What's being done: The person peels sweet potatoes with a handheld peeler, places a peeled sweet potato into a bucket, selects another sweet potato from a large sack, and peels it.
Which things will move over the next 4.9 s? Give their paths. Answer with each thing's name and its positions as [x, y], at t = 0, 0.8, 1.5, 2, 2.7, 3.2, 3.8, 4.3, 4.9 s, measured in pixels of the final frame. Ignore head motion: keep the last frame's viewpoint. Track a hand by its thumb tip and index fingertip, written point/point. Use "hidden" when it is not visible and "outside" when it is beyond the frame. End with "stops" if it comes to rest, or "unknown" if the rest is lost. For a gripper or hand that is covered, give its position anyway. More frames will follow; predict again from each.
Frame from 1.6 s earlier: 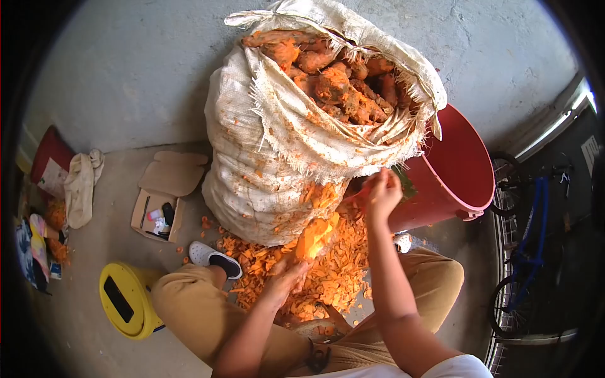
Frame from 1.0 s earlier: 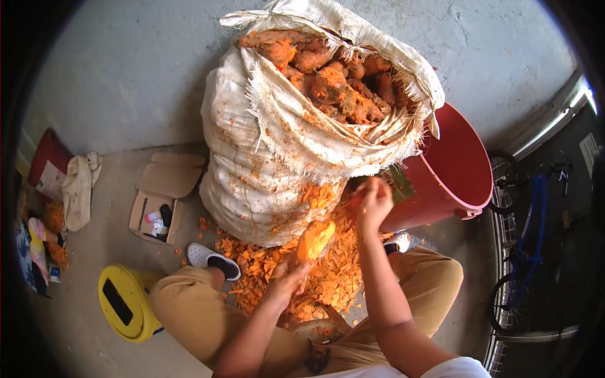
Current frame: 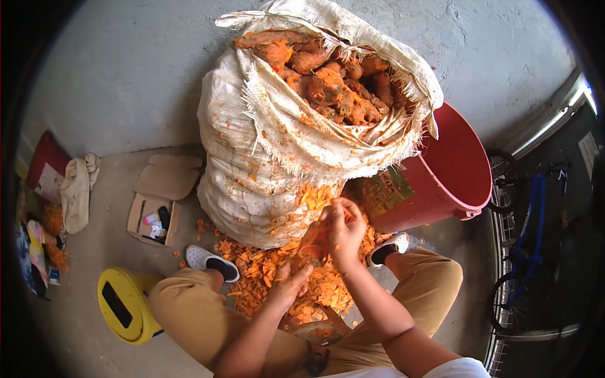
partly peeled sweet potato: [310, 248] [303, 256] [304, 246] [298, 232] [413, 255] [434, 223] [360, 198] [307, 193] [305, 202]
red handheld peeler: [323, 232] [376, 192] [365, 208] [355, 202] hidden hidden hidden [318, 245] hidden
left hand: [309, 266]/[308, 265] [300, 273]/[290, 259] [304, 267]/[296, 250] [295, 257]/[297, 246] [393, 294]/[402, 278] [432, 257]/[424, 235] [364, 229]/[354, 213] [322, 225]/[316, 216] [316, 228]/[304, 216]
right hand: [337, 202]/[332, 200] [398, 167]/[392, 168] [390, 175]/[383, 174] [381, 184]/[375, 183] [335, 217]/[333, 220] [298, 228]/[302, 229] [312, 226]/[304, 231] [326, 233]/[317, 232] [320, 234]/[313, 237]

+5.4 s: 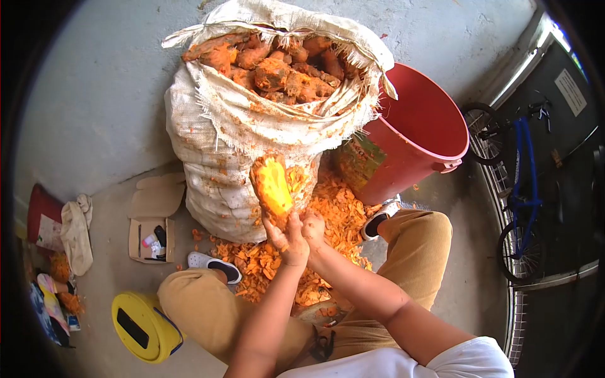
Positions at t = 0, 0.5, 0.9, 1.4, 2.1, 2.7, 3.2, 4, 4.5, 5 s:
partly peeled sweet potato: [272, 190] [287, 178] [281, 202] [286, 224] [295, 223] [293, 224] [289, 227] [294, 227] [294, 231] [297, 226]
red handheld peeler: hidden hidden [343, 198] [295, 203] [310, 194] [311, 189] [296, 203] [312, 195] [303, 205] [351, 180]
left hand: [292, 213]/[271, 200] [296, 208]/[274, 190] [283, 232]/[259, 206] [291, 242]/[276, 217] [294, 246]/[278, 221] [293, 247]/[277, 223] [289, 245]/[280, 226] [295, 249]/[278, 224] [296, 254]/[279, 229] [292, 255]/[275, 228]
right hand: [304, 210]/[300, 213] [312, 192]/[312, 194] [362, 173]/[358, 173] [310, 169]/[305, 167] [327, 156]/[322, 158] [328, 154]/[323, 154] [308, 170]/[303, 169] [327, 160]/[323, 162] [313, 168]/[307, 169] [372, 153]/[364, 153]

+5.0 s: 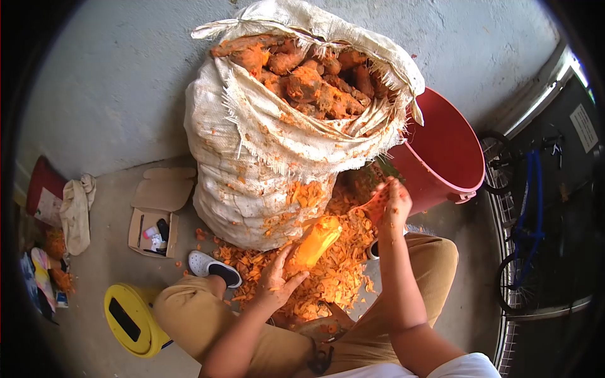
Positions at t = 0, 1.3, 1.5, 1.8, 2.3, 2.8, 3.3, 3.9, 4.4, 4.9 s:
partly peeled sweet potato: [313, 246] [317, 255] [314, 262] [309, 258] [300, 257] [301, 252] [297, 252] [295, 251] [300, 258] [303, 255]
red handheld peeler: [372, 205] [343, 225] [395, 197] [318, 238] [307, 240] [323, 222] [362, 197] [360, 201] [359, 201] [324, 222]
left hand: [305, 274]/[290, 245] [314, 277]/[310, 251] [310, 283]/[303, 258] [307, 277]/[301, 256] [302, 274]/[292, 254] [298, 275]/[288, 253] [295, 274]/[285, 251] [294, 276]/[283, 254] [295, 281]/[284, 258] [297, 279]/[288, 254]
right hand: [396, 180]/[388, 179] [362, 190]/[357, 189] [424, 169]/[416, 167] [337, 205]/[332, 201] [324, 204]/[315, 204] [345, 187]/[336, 189] [384, 170]/[377, 171] [386, 171]/[377, 172] [381, 179]/[375, 180] [343, 189]/[338, 191]

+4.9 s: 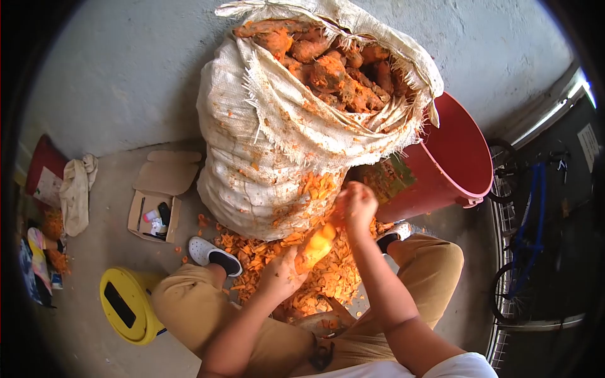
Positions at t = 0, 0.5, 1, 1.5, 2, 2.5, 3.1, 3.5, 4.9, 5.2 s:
partly peeled sweet potato: [314, 249] [312, 248] [312, 249] [314, 249] [315, 252] [309, 250] [295, 240] [310, 253] [308, 242] [310, 241]
red handheld peeler: [337, 215] [324, 228] [335, 216] [347, 209] [369, 207] [375, 211] [373, 206] [368, 200] [382, 202] [375, 200]
left hand: [306, 273]/[299, 247] [302, 273]/[297, 244] [295, 270]/[295, 244] [294, 269]/[293, 249] [295, 266]/[296, 250] [291, 272]/[289, 249] [298, 266]/[288, 245] [307, 278]/[297, 256] [299, 257]/[303, 244] [298, 255]/[311, 247]
right hand: [358, 184]/[352, 186] [343, 196]/[335, 197] [355, 183]/[348, 183] [367, 182]/[360, 183] [385, 185]/[379, 186] [388, 191]/[384, 196] [392, 187]/[385, 186] [394, 182]/[387, 181] [402, 179]/[395, 174] [397, 178]/[389, 176]

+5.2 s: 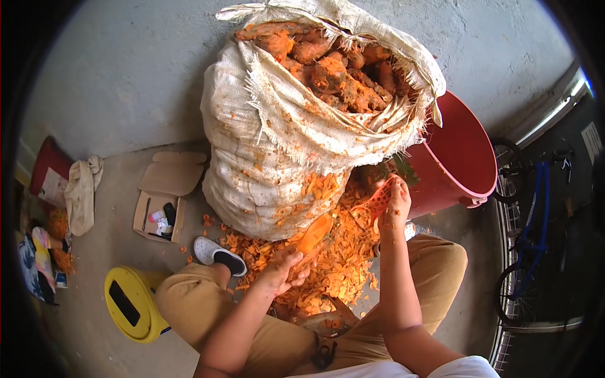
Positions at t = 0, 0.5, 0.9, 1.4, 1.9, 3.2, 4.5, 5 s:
red handheld peeler: [377, 200] [324, 218] [378, 187] [329, 218] [346, 198] [326, 221] [355, 199] [387, 187]
left hand: [300, 255]/[313, 247] [306, 261]/[310, 255] [307, 277]/[314, 269] [303, 262]/[307, 259] [304, 271]/[310, 266] [311, 268]/[317, 265] [305, 268]/[313, 265] [301, 280]/[310, 274]
right hand: [399, 178]/[392, 176] [341, 185]/[336, 179] [406, 160]/[402, 158] [348, 179]/[340, 179] [372, 170]/[369, 168] [345, 189]/[342, 188] [376, 168]/[370, 169] [414, 166]/[406, 166]

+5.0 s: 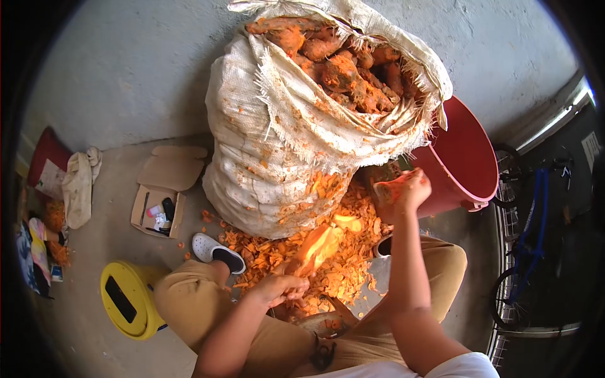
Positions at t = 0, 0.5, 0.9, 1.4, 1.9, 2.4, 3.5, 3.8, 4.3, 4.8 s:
partly peeled sweet potato: [315, 251] [315, 244] [322, 248] [320, 240] [314, 252] [316, 236] [317, 243] stops
red handheld peeler: [392, 188] [335, 224] [358, 197] [356, 192] [404, 189] [372, 217] [402, 175] [332, 226] [329, 233] [333, 227]
left hand: [306, 281]/[314, 275] [315, 268]/[320, 266] [319, 274]/[324, 269] [317, 267]/[320, 264] [297, 282]/[307, 273] [314, 260]/[311, 248] [315, 275]/[317, 274] [319, 273]/[320, 273] stops
right hand: [419, 168]/[412, 168] [360, 189]/[354, 187] [376, 173]/[371, 173] [369, 162]/[361, 163] [428, 163]/[420, 163] [384, 194]/[383, 195] [431, 146]/[426, 144] [349, 197]/[344, 193] [339, 207]/[336, 199] [348, 194]/[346, 192]

